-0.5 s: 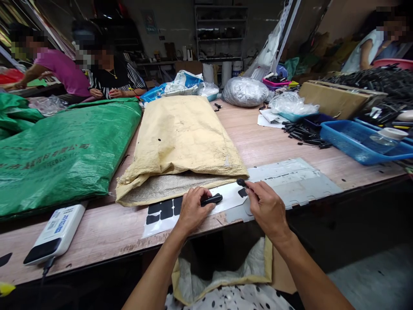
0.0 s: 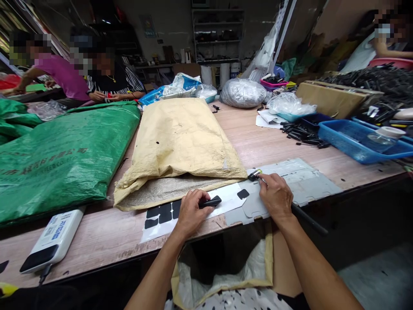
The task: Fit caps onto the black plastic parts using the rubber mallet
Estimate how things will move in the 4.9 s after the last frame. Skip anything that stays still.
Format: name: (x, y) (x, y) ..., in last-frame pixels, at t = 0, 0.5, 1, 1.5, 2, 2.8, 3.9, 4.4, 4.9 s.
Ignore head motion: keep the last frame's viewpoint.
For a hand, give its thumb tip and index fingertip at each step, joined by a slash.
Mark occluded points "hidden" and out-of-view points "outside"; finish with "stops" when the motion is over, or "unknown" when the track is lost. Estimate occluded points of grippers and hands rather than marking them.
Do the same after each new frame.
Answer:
rubber mallet with black handle: (254, 176) (255, 176) (255, 175) (255, 176) (255, 175) (255, 175) (250, 176) (218, 193) (222, 192)
left hand: (210, 206)/(210, 201) (212, 212)/(211, 208) (215, 261)/(216, 249) (195, 186)/(194, 183) (190, 165)/(184, 161) (191, 179)/(188, 178) (213, 206)/(213, 202) stops
right hand: (262, 181)/(259, 176) (262, 182)/(260, 175) (262, 181)/(260, 175) (262, 182)/(260, 175) (262, 182)/(260, 175) (262, 181)/(260, 175) (256, 186)/(251, 180) (229, 203)/(219, 195) (232, 203)/(223, 195)

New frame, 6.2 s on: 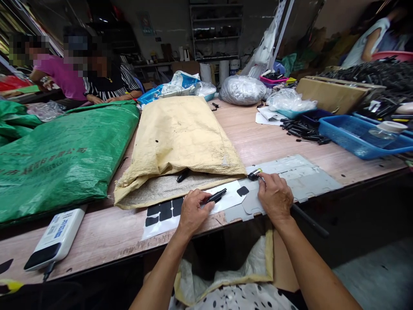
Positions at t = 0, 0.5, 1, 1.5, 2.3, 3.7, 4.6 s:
rubber mallet with black handle: (255, 175) (255, 176) (255, 175) (255, 176) (254, 175) (219, 194) (255, 175)
black plastic part: (214, 196) (227, 215) hidden hidden hidden hidden hidden
black plastic part: (183, 176) (183, 176) (183, 176) (181, 175) (215, 197) (212, 200) (215, 198)
left hand: (211, 203)/(214, 198) (221, 221)/(224, 218) (225, 263)/(226, 253) (181, 177)/(178, 178) (213, 203)/(213, 197) stops
right hand: (262, 181)/(260, 175) (261, 181)/(260, 174) (262, 181)/(260, 175) (262, 181)/(260, 175) (262, 181)/(260, 175) (230, 202)/(221, 196) (262, 179)/(259, 174)

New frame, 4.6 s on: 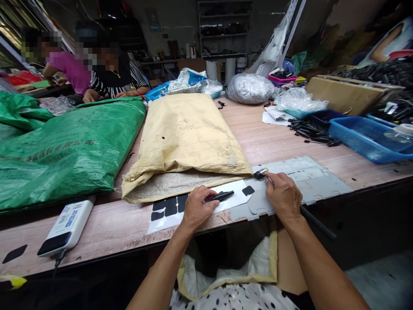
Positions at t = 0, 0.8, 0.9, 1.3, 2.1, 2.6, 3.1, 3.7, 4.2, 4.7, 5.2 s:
rubber mallet with black handle: (261, 175) (261, 174) (261, 174) (260, 173) (260, 174) (261, 174) (261, 174) (225, 187) (225, 191) (254, 176) (259, 177)
black plastic part: (220, 196) (224, 195) (232, 214) hidden hidden hidden hidden hidden hidden hidden hidden
black plastic part: hidden hidden hidden hidden hidden (215, 186) (216, 198) (216, 198) (214, 199) (215, 198) (218, 197)
left hand: (216, 202)/(218, 196) (216, 199)/(219, 203) (225, 217)/(227, 220) (217, 258)/(217, 254) (213, 162)/(211, 160) (215, 189)/(213, 188) (217, 202)/(217, 197) (217, 202)/(216, 199) (216, 202)/(216, 201) (215, 202)/(216, 197) (216, 199)/(218, 196)
right hand: (269, 179)/(266, 174) (268, 180)/(266, 174) (268, 180)/(266, 174) (268, 180)/(266, 174) (268, 180)/(266, 174) (268, 180)/(266, 174) (270, 180)/(266, 174) (235, 199)/(225, 190) (238, 198)/(228, 190) (262, 184)/(256, 177) (251, 189)/(250, 181)

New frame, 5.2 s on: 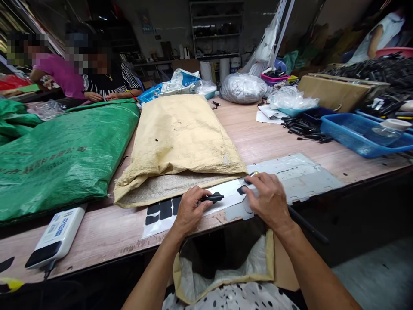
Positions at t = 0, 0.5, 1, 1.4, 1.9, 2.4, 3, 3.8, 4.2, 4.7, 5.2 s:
rubber mallet with black handle: (252, 177) (252, 178) (252, 178) (252, 178) (252, 177) (248, 175) (223, 191) (256, 167) stops
left hand: (210, 200)/(212, 197) (209, 202)/(213, 200) (207, 203)/(212, 202) (207, 202)/(211, 201) (208, 203)/(210, 199) (212, 203)/(210, 201) (211, 205)/(213, 202) (209, 201)/(212, 196) (207, 195)/(211, 198) (206, 195)/(203, 210) (220, 254)/(220, 248)
right hand: (245, 188)/(244, 180) (216, 206)/(223, 206) (216, 206)/(223, 209) (214, 207)/(222, 206) (255, 187)/(259, 183) (257, 191)/(261, 190) (244, 207)/(228, 193) (271, 181)/(263, 171) (268, 181)/(262, 172) stops

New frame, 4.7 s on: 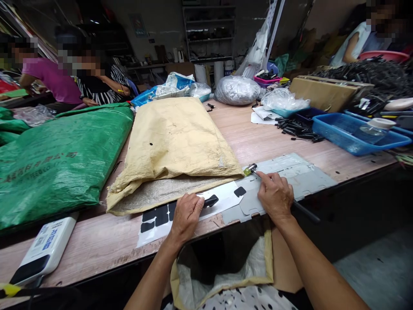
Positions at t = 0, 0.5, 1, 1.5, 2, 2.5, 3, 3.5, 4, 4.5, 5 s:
rubber mallet with black handle: (251, 170) (251, 170) (251, 170) (250, 170) (250, 170) (232, 180) (210, 197) (217, 194) (246, 174) stops
left hand: (203, 199)/(200, 214) (219, 259)/(219, 252) (198, 188)/(200, 188) (195, 173)/(190, 172) (209, 206)/(212, 195) (210, 207)/(211, 200) (210, 206)/(211, 203) (209, 205)/(212, 201) (204, 206)/(208, 200) (206, 202)/(210, 197) (206, 196)/(208, 203)
right hand: (265, 182)/(258, 173) (264, 182)/(258, 173) (264, 183)/(259, 173) (263, 183)/(258, 173) (264, 182)/(259, 173) (251, 192)/(243, 181) (235, 210)/(218, 199) (240, 207)/(225, 195) (261, 186)/(253, 178) (258, 183)/(252, 174) (257, 184)/(252, 174)

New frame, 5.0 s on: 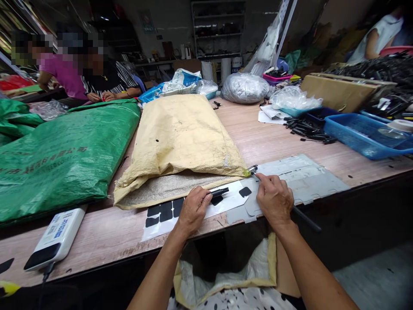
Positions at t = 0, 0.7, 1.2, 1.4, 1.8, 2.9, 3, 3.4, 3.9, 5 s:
rubber mallet with black handle: (251, 171) (250, 172) (251, 171) (251, 172) (251, 172) (251, 171) (251, 172) (251, 172) (228, 188) (242, 177)
black plastic part: (218, 193) (218, 194) (237, 234) (243, 270) hidden hidden hidden hidden hidden hidden
left hand: (211, 194)/(212, 202) (208, 193)/(208, 205) (226, 232)/(224, 243) (232, 263)/(231, 270) (227, 272)/(227, 262) (207, 166)/(205, 167) (204, 174)/(203, 169) (212, 204)/(213, 199) (214, 205)/(213, 201) (213, 205)/(213, 203)
right hand: (263, 184)/(258, 175) (262, 184)/(258, 174) (262, 184)/(258, 174) (262, 184)/(258, 174) (262, 184)/(258, 174) (262, 184)/(258, 174) (262, 184)/(258, 174) (262, 184)/(258, 174) (244, 201)/(235, 189) (258, 189)/(250, 179)

